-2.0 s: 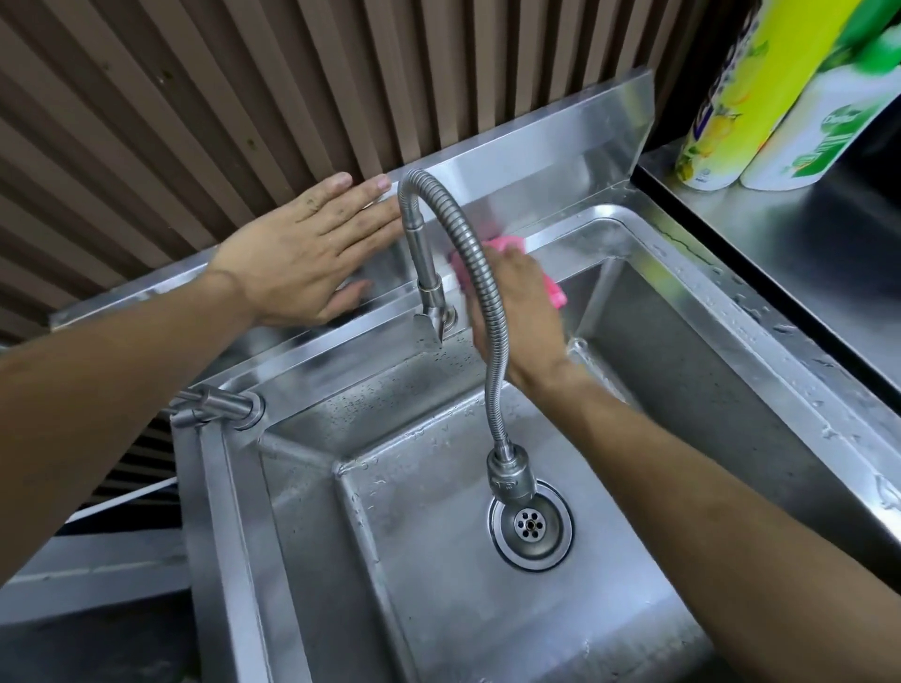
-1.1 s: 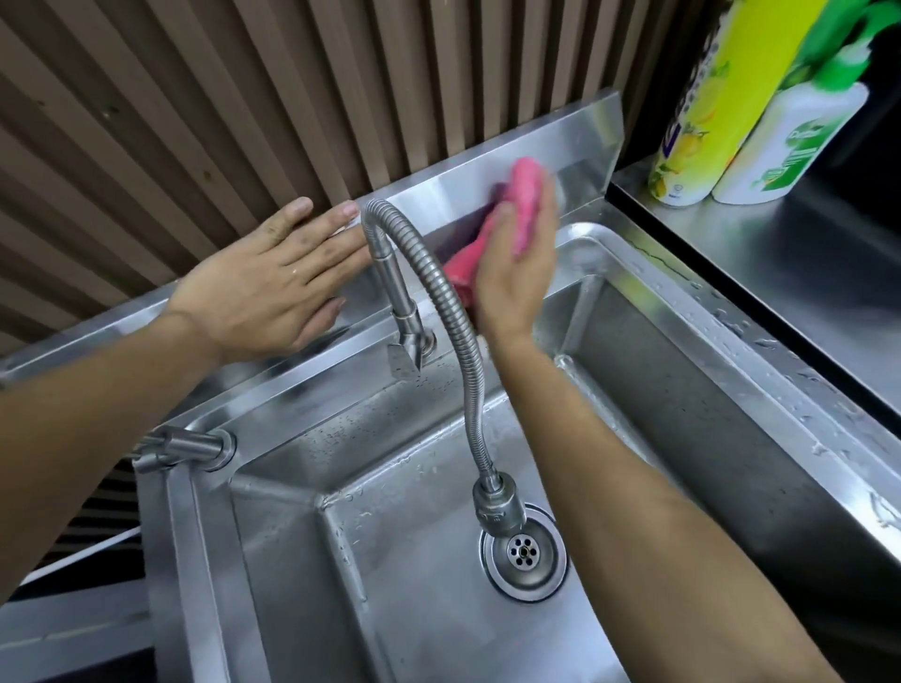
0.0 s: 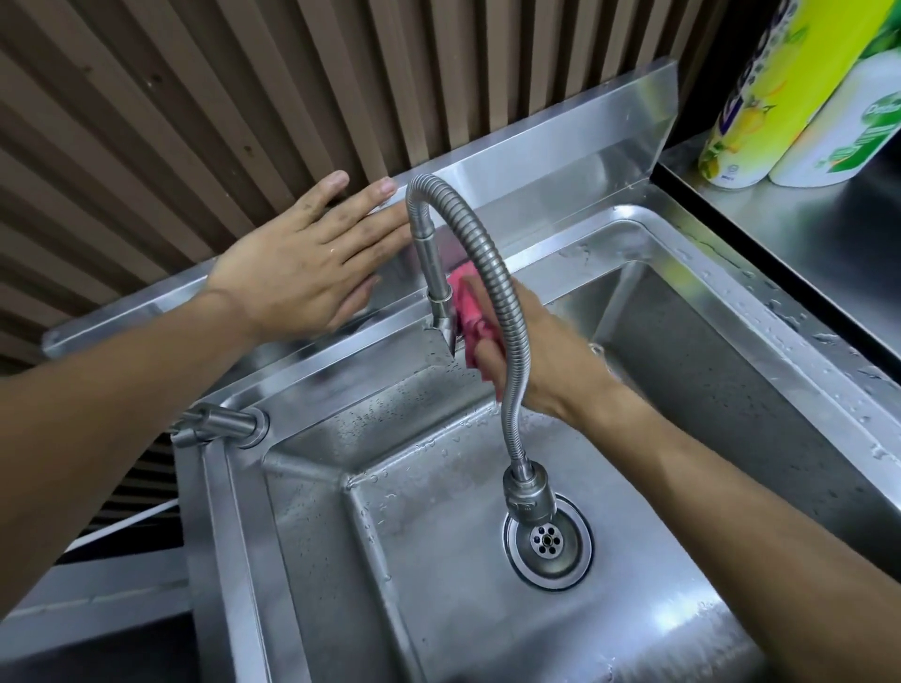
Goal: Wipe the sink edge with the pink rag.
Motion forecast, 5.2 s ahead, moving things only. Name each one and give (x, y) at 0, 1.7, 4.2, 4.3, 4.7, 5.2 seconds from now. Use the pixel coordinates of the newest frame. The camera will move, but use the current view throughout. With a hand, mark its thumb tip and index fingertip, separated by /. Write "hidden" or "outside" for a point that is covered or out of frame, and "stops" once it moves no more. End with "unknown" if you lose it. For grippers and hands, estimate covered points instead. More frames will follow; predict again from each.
pink rag: (473, 313) (466, 154) hidden (429, 197) (502, 137) (646, 86)
left hand: (377, 266)/(408, 203) (366, 254)/(392, 184) (290, 303)/(268, 225) (320, 270)/(318, 194) (407, 241)/(436, 171) (462, 217)/(517, 150)
right hand: (471, 328)/(470, 280) (485, 229)/(459, 170) unknown

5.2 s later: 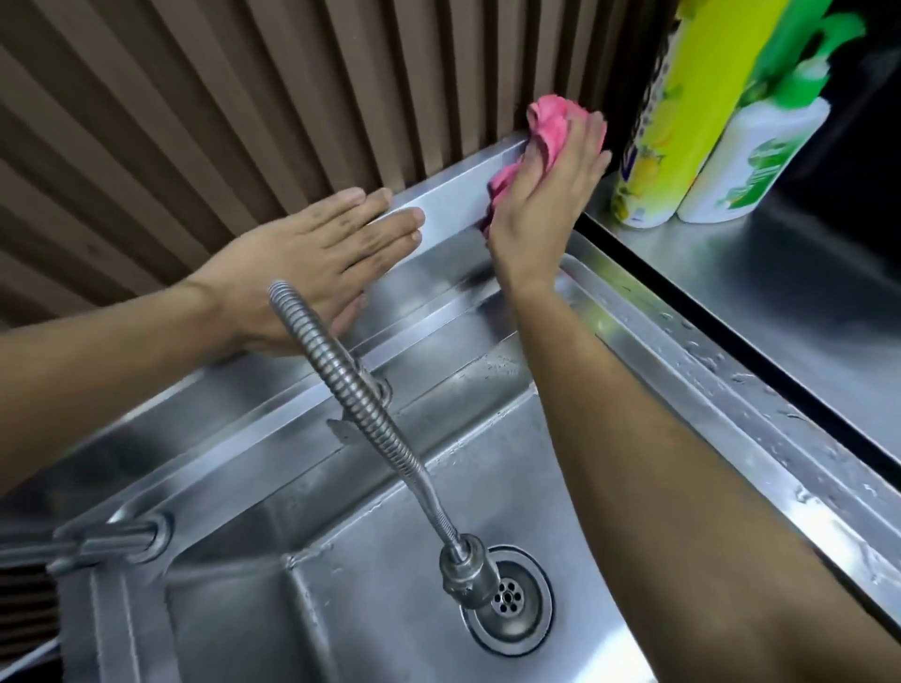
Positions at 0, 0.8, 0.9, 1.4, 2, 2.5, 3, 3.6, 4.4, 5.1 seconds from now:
pink rag: (543, 141) (412, 332) (440, 314) (512, 255) (519, 256) (527, 270) (524, 281) (523, 273) (616, 309) (633, 305)
left hand: (367, 286)/(415, 216) (371, 284)/(414, 222) (373, 284)/(415, 220) (393, 272)/(419, 213) (454, 258)/(501, 191) (454, 254)/(504, 191) (454, 253)/(503, 194) (475, 254)/(529, 185) (473, 254)/(527, 191) (609, 242)/(611, 195)
right hand: (542, 155)/(576, 132) (416, 357)/(421, 315) (448, 339)/(453, 289) (496, 268)/(540, 228) (503, 270)/(544, 226) (531, 266)/(543, 245) (532, 264)/(544, 235) (522, 277)/(540, 240) (585, 321)/(653, 291) (627, 337)/(660, 292)

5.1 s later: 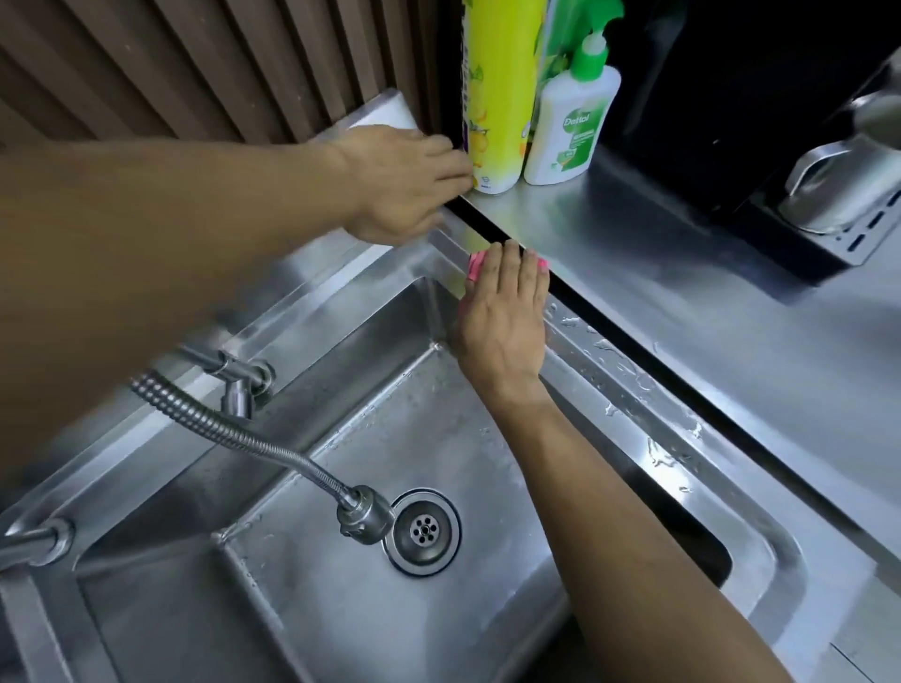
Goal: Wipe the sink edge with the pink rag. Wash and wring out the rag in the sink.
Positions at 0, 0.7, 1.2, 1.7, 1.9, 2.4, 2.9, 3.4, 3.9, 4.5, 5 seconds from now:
pink rag: (486, 266) (574, 330) (607, 358) (609, 366) (710, 467) (768, 537) (724, 642) outside (770, 597) (617, 476) (567, 437)
left hand: (441, 216)/(449, 168) (448, 260)/(456, 215) (474, 271)/(473, 227) (551, 336)/(558, 287) (555, 338)/(558, 287) (641, 426)/(655, 370) (635, 425)/(654, 371) (636, 423)/(654, 369) (637, 425)/(652, 370) (547, 557)/(537, 509) (182, 419)/(238, 425)
right hand: (483, 295)/(507, 252) (570, 347)/(597, 316) (608, 369)/(634, 346) (600, 384)/(639, 354) (719, 495)/(765, 449) (808, 544)/(837, 500) (718, 651)/(708, 568) outside (785, 606)/(784, 531) (626, 492)/(590, 462) (595, 447)/(540, 425)

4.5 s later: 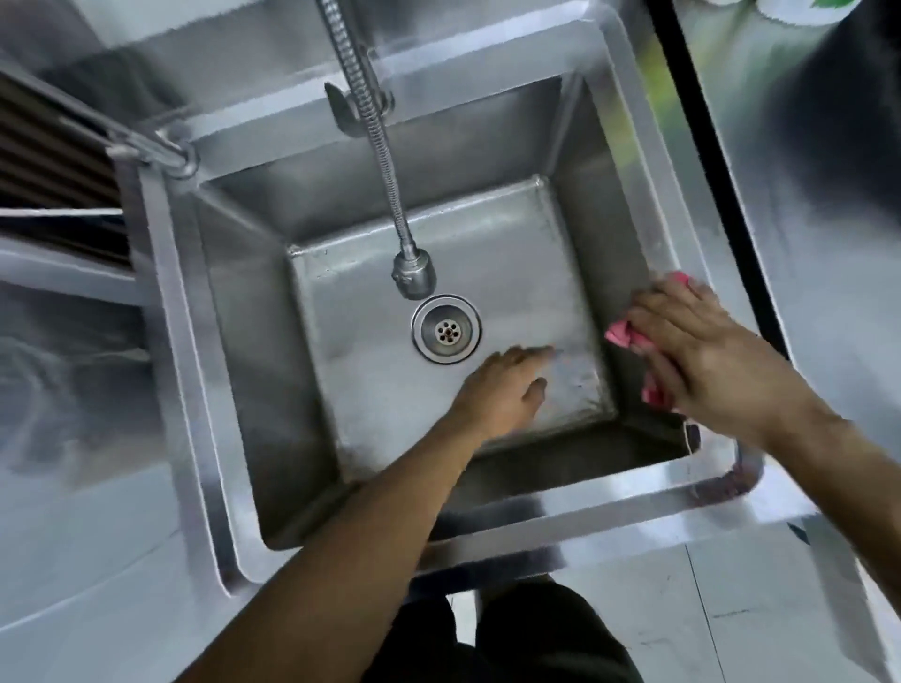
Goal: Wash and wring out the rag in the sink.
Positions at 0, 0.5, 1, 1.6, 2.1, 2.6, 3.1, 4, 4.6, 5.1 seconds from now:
pink rag: (645, 341) (621, 294) (475, 352) (459, 376) (430, 330) (430, 326) (427, 370) (440, 345) (458, 362) (435, 338)
left hand: (541, 383)/(553, 350) (312, 88)/(349, 130) (303, 123)/(364, 151) (436, 344)/(438, 344) (415, 322)/(411, 316) (411, 291)/(415, 308) (408, 305)/(426, 336) (406, 323)/(403, 336) (341, 117)/(330, 122) (367, 273)/(392, 297)
right hand: (646, 352)/(628, 323) (640, 314)/(603, 272) (448, 340)/(450, 317) (446, 329)/(443, 361) (440, 319)/(447, 302) (442, 293)/(436, 302) (418, 322)/(426, 351) (476, 337)/(453, 322) (484, 345)/(462, 343) (470, 332)/(440, 320)

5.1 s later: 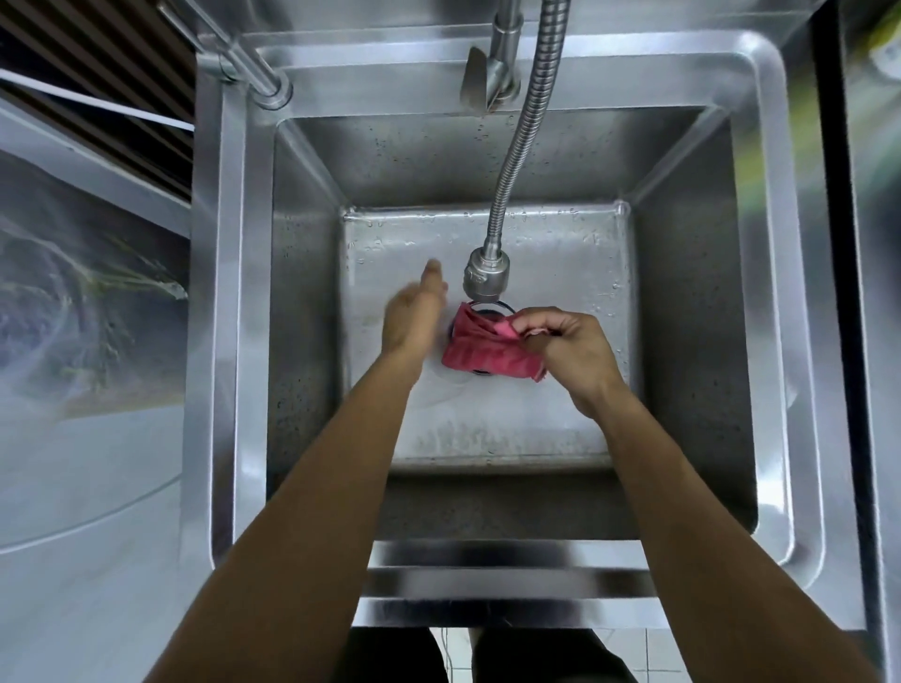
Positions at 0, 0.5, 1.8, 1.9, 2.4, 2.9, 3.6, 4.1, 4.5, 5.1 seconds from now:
pink rag: (493, 346) (488, 361) (476, 389) (481, 384) (497, 353) (511, 407) (491, 370) (502, 384) (494, 370) (491, 358)
left hand: (439, 260)/(455, 292) (482, 313)/(487, 345) (472, 443)/(464, 427) (484, 439)/(468, 416) (485, 395)/(469, 397) (468, 346)/(480, 356) (492, 410)/(479, 395) (445, 346)/(497, 308) (466, 377)/(463, 362) (483, 401)/(473, 384)
right hand: (529, 350)/(505, 331) (533, 350)/(512, 332) (484, 413)/(487, 376) (495, 391)/(494, 367) (509, 386)/(499, 340) (484, 449)/(503, 435) (500, 365)/(485, 329) (503, 414)/(473, 432) (500, 395)/(514, 389) (500, 361)/(508, 346)

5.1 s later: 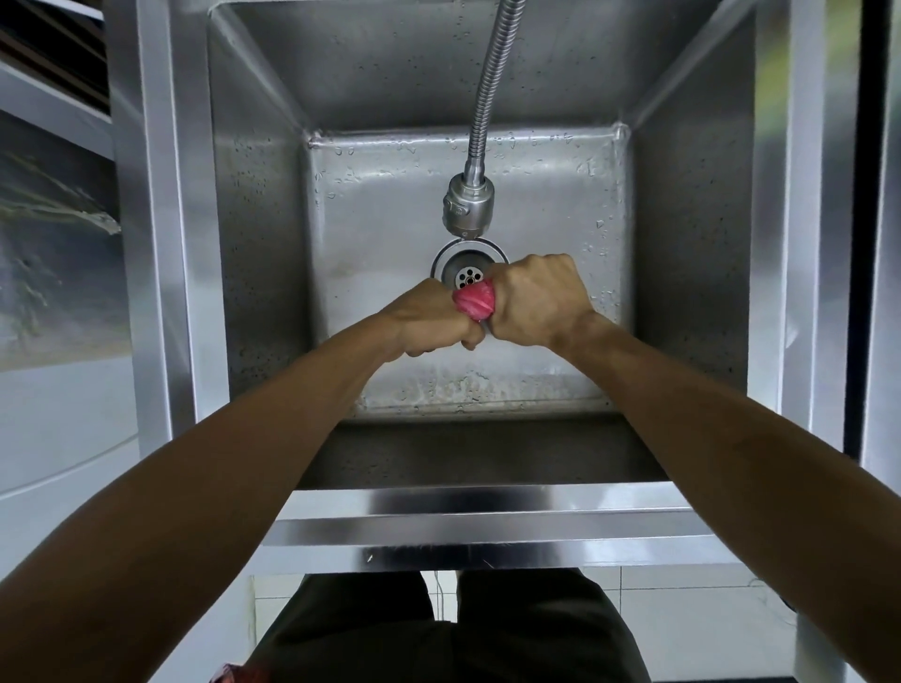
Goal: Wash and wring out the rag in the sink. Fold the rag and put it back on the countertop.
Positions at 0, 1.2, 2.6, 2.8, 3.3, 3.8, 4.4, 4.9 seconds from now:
pink rag: (474, 300) (490, 292) (481, 334) (548, 355) outside outside outside outside
left hand: (466, 346)/(454, 327) (444, 266)/(462, 261) (434, 303)/(444, 278) (505, 298)/(520, 271) outside outside outside outside
right hand: (484, 303)/(493, 287) (507, 274)/(495, 278) (535, 342)/(533, 303) (628, 381)/(635, 338) outside outside outside outside

